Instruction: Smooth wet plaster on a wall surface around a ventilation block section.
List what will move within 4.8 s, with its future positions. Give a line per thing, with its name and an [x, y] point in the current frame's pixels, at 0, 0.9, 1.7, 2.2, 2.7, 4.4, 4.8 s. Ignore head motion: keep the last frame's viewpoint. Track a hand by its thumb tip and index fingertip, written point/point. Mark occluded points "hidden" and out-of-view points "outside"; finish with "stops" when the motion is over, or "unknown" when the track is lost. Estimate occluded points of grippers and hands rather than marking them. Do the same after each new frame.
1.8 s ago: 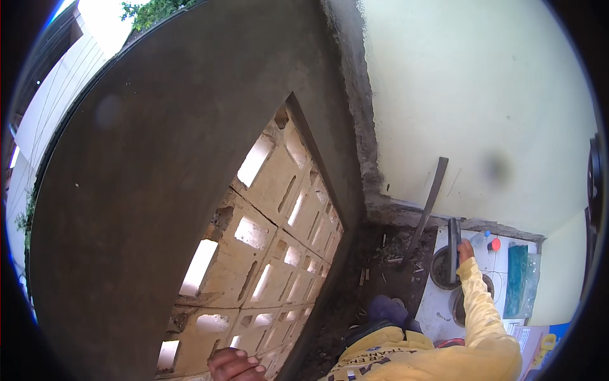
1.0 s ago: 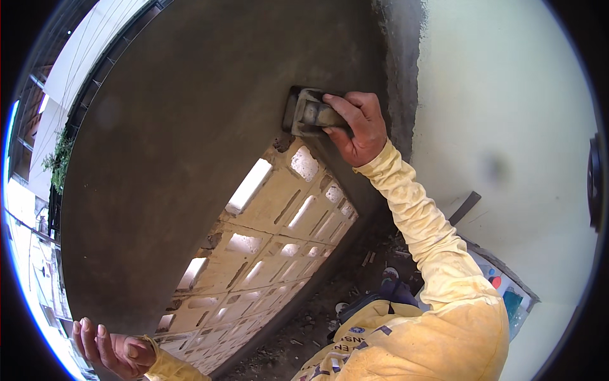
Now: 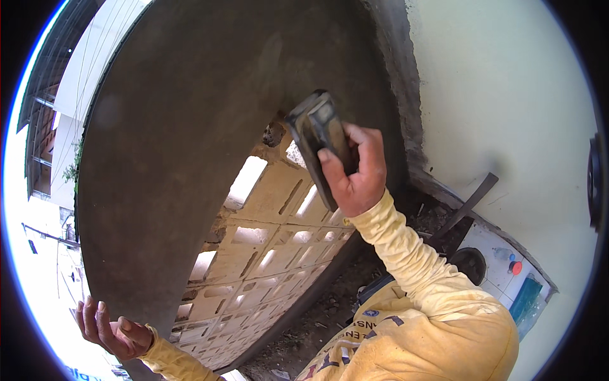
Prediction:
dark rectangular plastering float: [322, 145] [255, 163] [269, 159] [265, 195] [253, 197] [310, 124] [352, 85]
left hand: [116, 322]/[96, 303] [130, 336]/[114, 320] [126, 350]/[106, 332] [112, 288]/[88, 272] [116, 280]/[89, 265] [113, 285]/[86, 268] [111, 282]/[85, 267]
right hand: [326, 150]/[345, 121] [262, 182]/[271, 148] [268, 178]/[284, 143] [284, 176]/[273, 161] [268, 180]/[257, 167] [315, 146]/[321, 109] [347, 98]/[357, 73]

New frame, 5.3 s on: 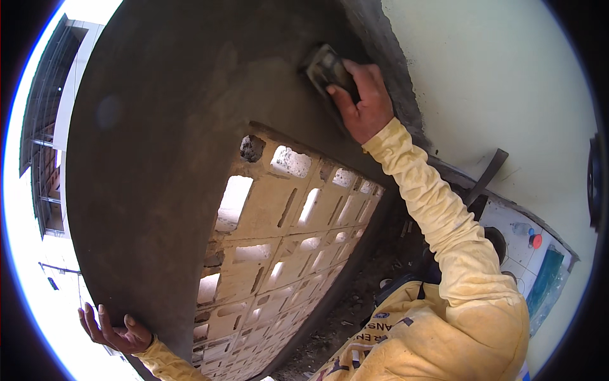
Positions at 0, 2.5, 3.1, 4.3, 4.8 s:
dark rectangular plastering float: [333, 80] [280, 67] [292, 60] [249, 95] [223, 132]
right hand: [329, 93]/[337, 68] [277, 79]/[283, 42] [277, 83]/[284, 48] [268, 95]/[242, 67] [255, 134]/[221, 124]

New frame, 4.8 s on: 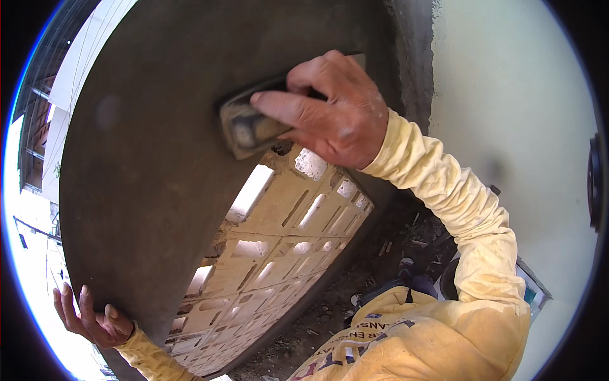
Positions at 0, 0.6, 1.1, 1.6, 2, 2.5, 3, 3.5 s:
dark rectangular plastering float: [271, 114] [350, 60] [297, 124] [252, 159] [320, 132] [350, 128] [366, 94] [341, 130]
right hand: [300, 125]/[277, 104] [349, 84]/[350, 58] [291, 143]/[314, 107] [260, 191]/[266, 152] [316, 157]/[330, 119] [350, 130]/[363, 102] [355, 103]/[371, 79] [349, 137]/[362, 112]

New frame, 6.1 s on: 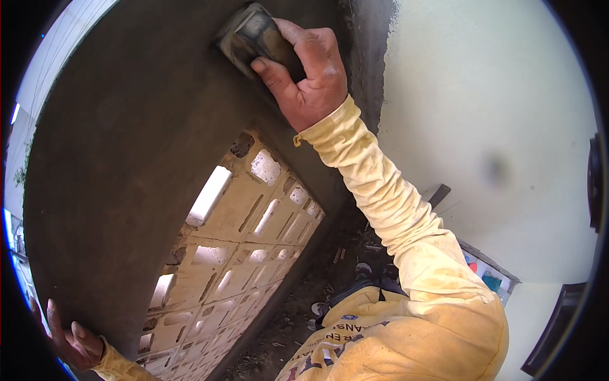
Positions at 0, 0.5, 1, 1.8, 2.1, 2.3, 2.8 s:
dark rectangular plastering float: [265, 50] [309, 86] [257, 70] [257, 81] [262, 95] [319, 96] [317, 118]
right hand: [271, 79]/[286, 40] [299, 95]/[316, 66] [268, 86]/[284, 47] [272, 105]/[281, 68] [275, 108]/[285, 72] [311, 102]/[328, 80] [309, 121]/[327, 98]

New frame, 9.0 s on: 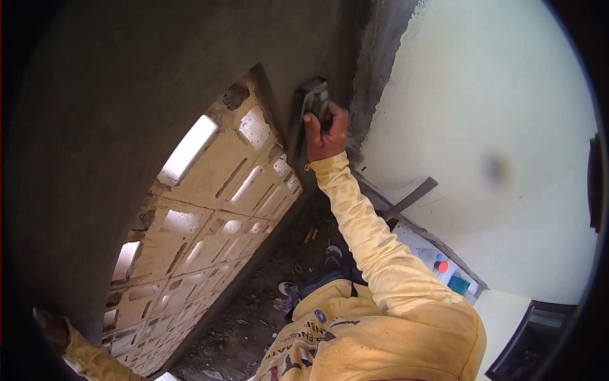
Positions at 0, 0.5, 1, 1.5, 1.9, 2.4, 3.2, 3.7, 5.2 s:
dark rectangular plastering float: [310, 112] [302, 122] [315, 88] [340, 203] [364, 286] [381, 317] [376, 250] [312, 79] [328, 179]
right hand: [303, 119]/[322, 107] [299, 127]/[319, 113] [313, 98]/[333, 87] [354, 189]/[353, 187] [372, 273]/[363, 275] [365, 304]/[363, 305] [386, 242]/[384, 232] [313, 91]/[332, 70] [328, 175]/[337, 166]

